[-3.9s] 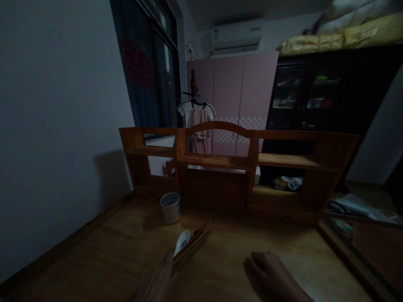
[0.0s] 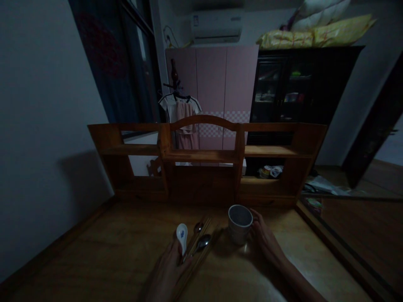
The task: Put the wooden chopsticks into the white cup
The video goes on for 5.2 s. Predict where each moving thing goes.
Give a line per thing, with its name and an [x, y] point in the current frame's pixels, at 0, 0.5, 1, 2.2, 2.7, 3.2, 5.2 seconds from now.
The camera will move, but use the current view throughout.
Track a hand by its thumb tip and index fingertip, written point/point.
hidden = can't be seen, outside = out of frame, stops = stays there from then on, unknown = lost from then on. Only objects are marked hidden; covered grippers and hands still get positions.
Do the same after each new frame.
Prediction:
large metal spoon: [200, 246] [200, 246] [200, 246] [200, 246] [200, 246] [195, 250] [169, 255]
single brown chopstick: hidden hidden hidden [196, 240] [183, 240] [171, 241] [171, 241]
right hand: [255, 222]/[250, 211] [253, 224]/[248, 214] [253, 224]/[248, 215] [252, 225]/[247, 216] [252, 226]/[246, 216] [252, 226]/[245, 216] [225, 281]/[219, 272]

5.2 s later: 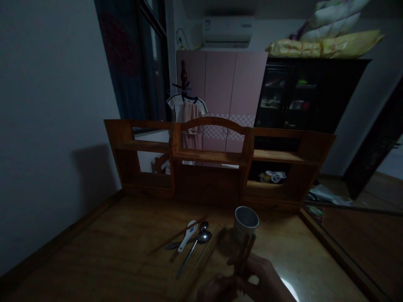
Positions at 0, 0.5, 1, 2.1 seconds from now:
pair of dark wooden chopsticks: [242, 260] [238, 263] [242, 260] [247, 269]
right hand: [235, 277]/[229, 268] [238, 261]/[234, 263] [241, 261]/[240, 266] [250, 264]/[247, 270]

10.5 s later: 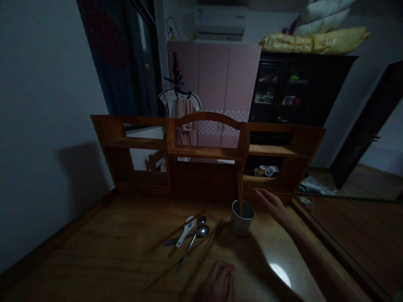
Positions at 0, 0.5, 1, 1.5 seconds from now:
left hand: [227, 275]/[234, 269] [195, 264]/[194, 256] [185, 257]/[189, 258] [188, 264]/[190, 263]
right hand: [257, 195]/[252, 192] [273, 246]/[268, 255] [279, 251]/[272, 262] [275, 253]/[271, 264]

